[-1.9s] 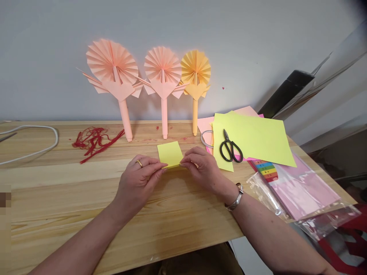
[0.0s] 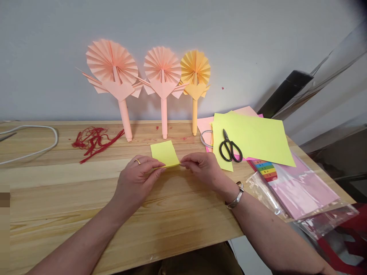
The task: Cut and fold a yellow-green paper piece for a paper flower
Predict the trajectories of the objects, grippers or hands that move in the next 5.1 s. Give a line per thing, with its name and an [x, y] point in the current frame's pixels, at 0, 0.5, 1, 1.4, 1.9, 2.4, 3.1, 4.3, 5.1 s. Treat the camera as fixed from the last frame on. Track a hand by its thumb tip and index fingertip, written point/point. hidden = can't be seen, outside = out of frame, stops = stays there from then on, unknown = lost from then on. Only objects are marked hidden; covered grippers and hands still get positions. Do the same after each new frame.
left hand: [163, 168]/[165, 168] [163, 165]/[161, 164] [162, 164]/[160, 162] [161, 164]/[160, 164] [163, 165]/[160, 166] [163, 166]/[161, 167] [163, 166]/[160, 171] stops
right hand: [183, 163]/[181, 166] [183, 160]/[183, 163] [182, 159]/[185, 162] [182, 162]/[185, 164] [182, 162]/[187, 166] stops

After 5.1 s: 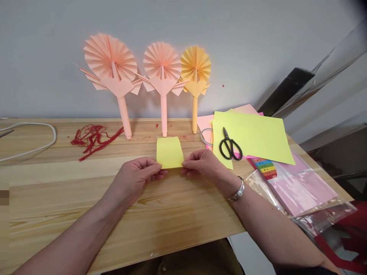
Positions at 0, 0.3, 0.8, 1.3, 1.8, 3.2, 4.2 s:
left hand: [163, 166]/[160, 169] [164, 166]/[161, 170] [164, 167]/[161, 171] [164, 166]/[161, 171] [165, 166]/[160, 167] [168, 168]/[169, 165] [168, 169]/[167, 169]
right hand: [182, 164]/[188, 167] [182, 164]/[187, 167] [182, 165]/[187, 168] [182, 165]/[186, 166] [182, 165]/[185, 160] [180, 167]/[183, 161] [179, 166]/[180, 164]

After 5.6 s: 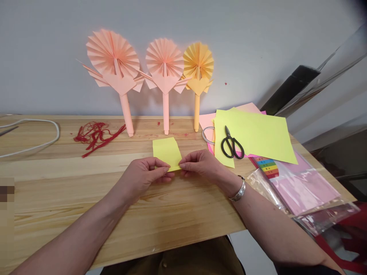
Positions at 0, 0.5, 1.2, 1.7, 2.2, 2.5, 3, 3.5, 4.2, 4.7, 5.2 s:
small yellow-green paper strip: [167, 153] [167, 153] [168, 154] [167, 153] [168, 153] [169, 153] [170, 154] [174, 152] stops
right hand: [179, 165]/[181, 166] [180, 166]/[182, 167] [181, 166]/[182, 168] [180, 166]/[181, 164] [182, 158]/[180, 154] [179, 155]/[184, 171] [175, 167]/[185, 174] [180, 162]/[189, 169] stops

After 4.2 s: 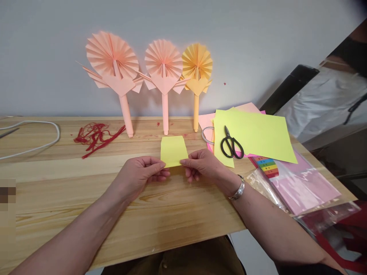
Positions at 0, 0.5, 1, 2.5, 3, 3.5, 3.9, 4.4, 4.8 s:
small yellow-green paper strip: [174, 151] [174, 151] [174, 151] [168, 152] [168, 151] [166, 153] [168, 151] [168, 149] [168, 147]
left hand: [167, 165]/[164, 167] [167, 164]/[165, 167] [167, 165]/[165, 168] [174, 170]/[168, 178] [173, 170]/[169, 178] stops
right hand: [179, 162]/[189, 168] [179, 162]/[189, 169] [179, 163]/[189, 169] [175, 167]/[186, 173] [175, 167]/[187, 173] [176, 163]/[184, 174] [174, 169]/[182, 175] [174, 170]/[183, 175] [175, 169]/[184, 174]

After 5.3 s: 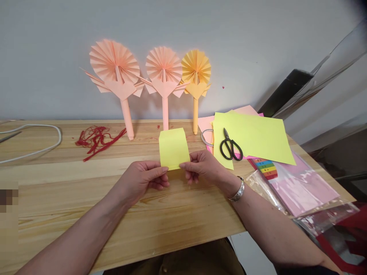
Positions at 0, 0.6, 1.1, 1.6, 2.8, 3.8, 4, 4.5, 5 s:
small yellow-green paper strip: [174, 149] [175, 150] [174, 150] [172, 158] [171, 155] [168, 153] [168, 154] [170, 154] [172, 152]
left hand: [170, 169]/[167, 176] [167, 166]/[168, 170] [167, 167]/[170, 169] [171, 169]/[173, 170] [169, 168]/[169, 169] [165, 165]/[166, 164] [166, 165]/[167, 164] [166, 164]/[165, 163] [168, 165]/[159, 156]
right hand: [179, 165]/[189, 170] [179, 164]/[189, 169] [179, 166]/[187, 170] [177, 169]/[184, 174] [179, 164]/[189, 171] [181, 162]/[188, 160] [180, 164]/[189, 161] [182, 162]/[183, 159] [182, 161]/[183, 158]

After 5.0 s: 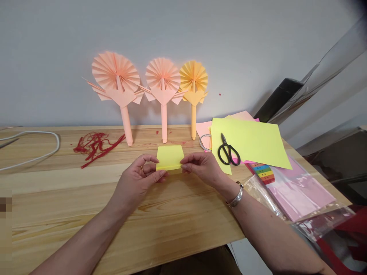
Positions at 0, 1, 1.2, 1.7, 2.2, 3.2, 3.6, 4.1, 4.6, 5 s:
left hand: [166, 171]/[158, 162] [167, 170]/[163, 165] [167, 170]/[163, 165] [167, 171]/[163, 165] [166, 172]/[163, 165] [165, 171]/[164, 167] stops

